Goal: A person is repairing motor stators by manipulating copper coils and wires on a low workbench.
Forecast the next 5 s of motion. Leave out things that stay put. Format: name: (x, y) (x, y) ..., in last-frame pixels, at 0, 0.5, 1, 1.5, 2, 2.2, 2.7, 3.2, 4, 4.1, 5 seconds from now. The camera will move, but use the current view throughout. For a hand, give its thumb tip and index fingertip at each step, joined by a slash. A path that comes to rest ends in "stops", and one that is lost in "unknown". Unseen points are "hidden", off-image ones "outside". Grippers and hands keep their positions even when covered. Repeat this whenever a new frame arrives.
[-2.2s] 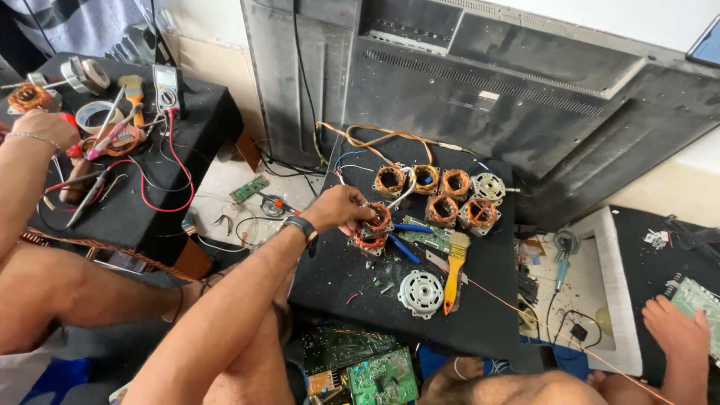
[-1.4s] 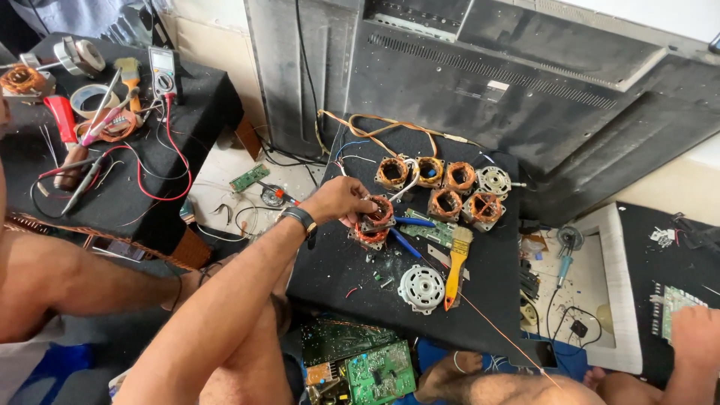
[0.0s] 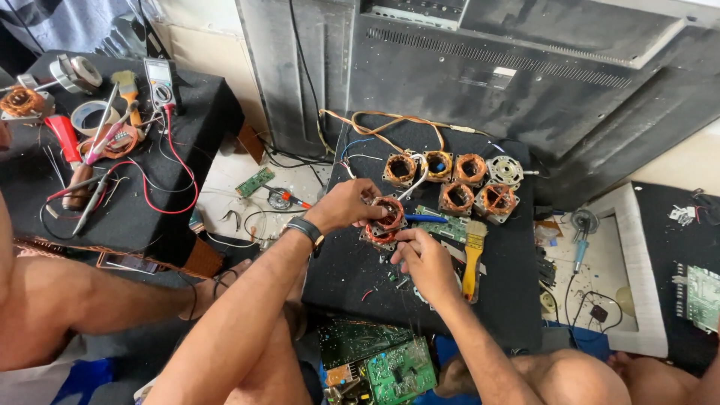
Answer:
thin copper wire strand: (403, 281) (403, 281) (396, 278) (395, 276) (394, 256) (394, 259) (393, 252) (391, 252) (391, 246) stops
left hand: (382, 213)/(377, 203) (381, 214)/(376, 202) (383, 218)/(382, 198) (385, 213)/(393, 190) (386, 213)/(386, 211) (386, 215)/(385, 214) (386, 217)/(388, 219) stops
right hand: (403, 245)/(395, 241) (394, 244)/(392, 246) (390, 243)/(387, 245) (390, 234)/(389, 237) (392, 236)/(395, 240) (392, 234)/(402, 238) (391, 236)/(406, 233) (389, 239)/(404, 233) (394, 238)/(403, 239) (393, 236)/(405, 237) (390, 235)/(408, 230)

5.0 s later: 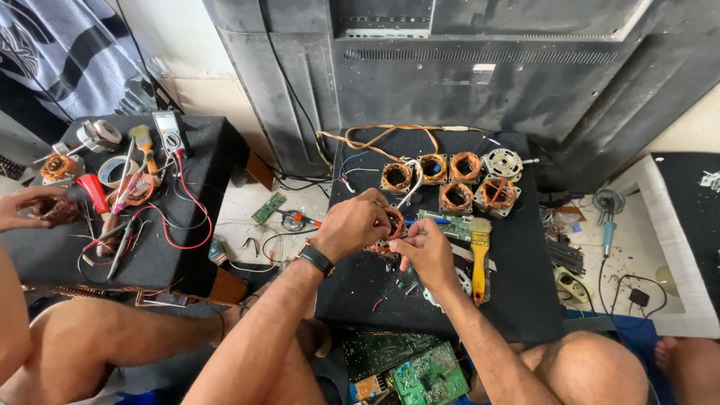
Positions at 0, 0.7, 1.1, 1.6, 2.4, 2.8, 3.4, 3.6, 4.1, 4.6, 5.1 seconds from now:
thin copper wire strand: (393, 252) (398, 256) (401, 249) (398, 244) (392, 231) (390, 228) (397, 218) (400, 203) (428, 228) (421, 255) (504, 239)
left hand: (383, 231)/(383, 231) (385, 230)/(379, 232) (384, 228)/(378, 231) (386, 228)/(379, 230) (385, 233)/(379, 234) (383, 232)/(377, 232) (385, 225)/(378, 228) (382, 230)/(383, 226) (380, 231)/(388, 220) (375, 231)/(388, 203) (373, 233)/(387, 210)
right hand: (389, 244)/(408, 237) (401, 264)/(410, 257) (402, 257)/(404, 262) (400, 250)/(403, 252) (392, 241)/(392, 234) (390, 239)/(390, 234) (400, 222)/(398, 223) (413, 207)/(408, 209) (448, 238)/(447, 234) (444, 266)/(432, 271) (608, 278)/(586, 274)

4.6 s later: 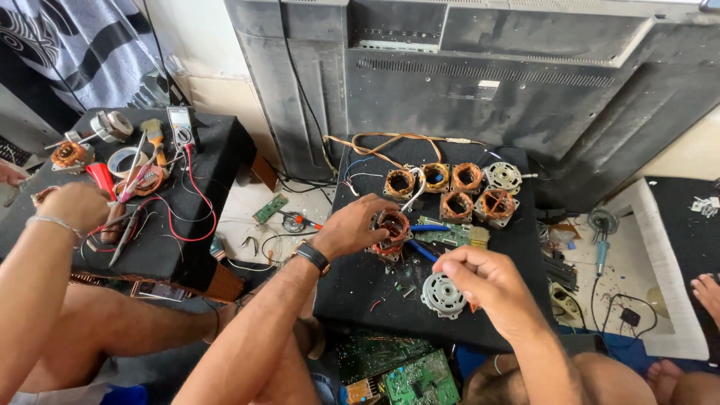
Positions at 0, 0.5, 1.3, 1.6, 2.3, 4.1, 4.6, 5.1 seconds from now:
copper-wound motor stator: (389, 228) (389, 228) (402, 244) (401, 248) (415, 283) (371, 191) (391, 213) (471, 311)
thin copper wire strand: (426, 258) (512, 243) (506, 242) (520, 219) (542, 247) hidden hidden (611, 342)
left hand: (381, 233)/(395, 206) (379, 234)/(393, 213) (391, 245)/(399, 226) (390, 247)/(406, 224) (406, 278)/(415, 265) (360, 175)/(364, 167) (394, 197)/(390, 192) (469, 300)/(480, 294)
right hand: (449, 269)/(436, 274) (612, 284)/(591, 280) (642, 264)/(604, 256) (695, 200)/(658, 203) outside/(716, 222) unknown

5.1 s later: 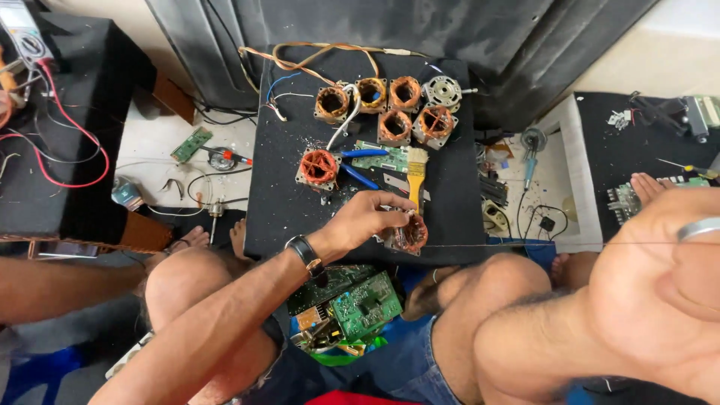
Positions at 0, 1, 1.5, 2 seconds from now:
copper-wound motor stator: (405, 232) (404, 225) (426, 236) (420, 228)
thin copper wire strand: (529, 244) (534, 245) (545, 251) (538, 252)
left hand: (402, 221)/(414, 214) (406, 225)/(418, 196) (412, 256)/(429, 221) (415, 247)/(432, 219)
right hand: outside outside (702, 268)/outside outside/(684, 345)

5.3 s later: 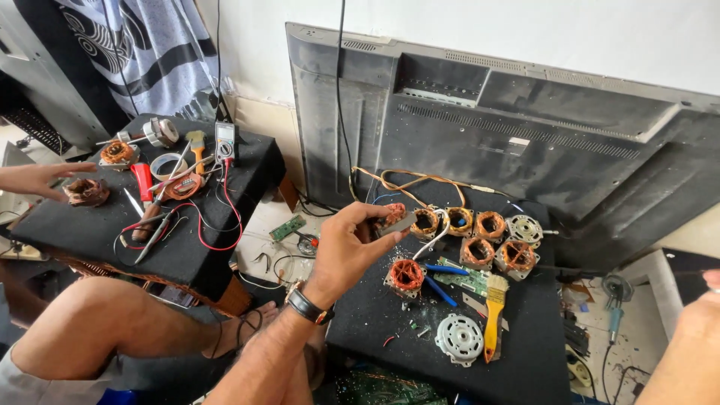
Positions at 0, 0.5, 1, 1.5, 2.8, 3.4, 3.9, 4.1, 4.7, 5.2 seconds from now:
copper-wound motor stator: (389, 222) (430, 261) (429, 258) (433, 261) (444, 264) (454, 274) (449, 266) (451, 271) (459, 282) (476, 287)
thin copper wire strand: (596, 269) (419, 344) (405, 341) (402, 345) (430, 349) (447, 353) (421, 348) (428, 349) (439, 343) (493, 302)
left hand: (399, 239)/(390, 215) (431, 279)/(432, 257) (428, 278)/(429, 255) (432, 283)/(436, 259) (445, 286)/(448, 259) (454, 301)/(457, 274) (448, 287)/(449, 259) (450, 292)/(453, 263) (458, 311)/(465, 279) (465, 319)/(480, 299)
right hand: (707, 281)/(708, 273) (480, 291)/(480, 276) (468, 313)/(466, 300) (474, 311)/(472, 301) (495, 300)/(497, 289) (512, 294)/(515, 284) (461, 316)/(458, 310) (462, 311)/(457, 305) (468, 314)/(468, 305) (502, 306)/(490, 298)

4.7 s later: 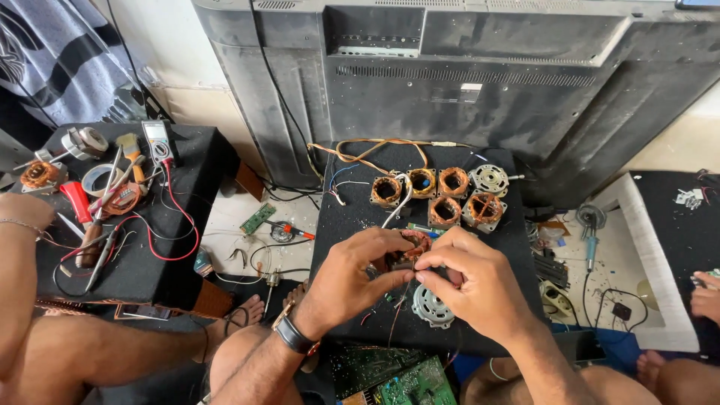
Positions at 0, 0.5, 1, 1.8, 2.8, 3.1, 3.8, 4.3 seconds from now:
copper-wound motor stator: (407, 251) (424, 253) (432, 253) (406, 243) stops
thin copper wire strand: (397, 315) (446, 264) (442, 274) (406, 293) (400, 304) (403, 305) (397, 307) (404, 291)
left hand: (410, 280)/(412, 247) (419, 287)/(429, 265) (415, 295)/(438, 270) (405, 283)/(417, 256) (401, 280)/(406, 254) stops
right hand: (423, 280)/(421, 272) (454, 266)/(442, 260) (450, 277)/(449, 273) (419, 289)/(424, 288) (411, 292)/(414, 291) (412, 290)/(421, 292) (418, 288)/(410, 294) (410, 296)/(414, 293)

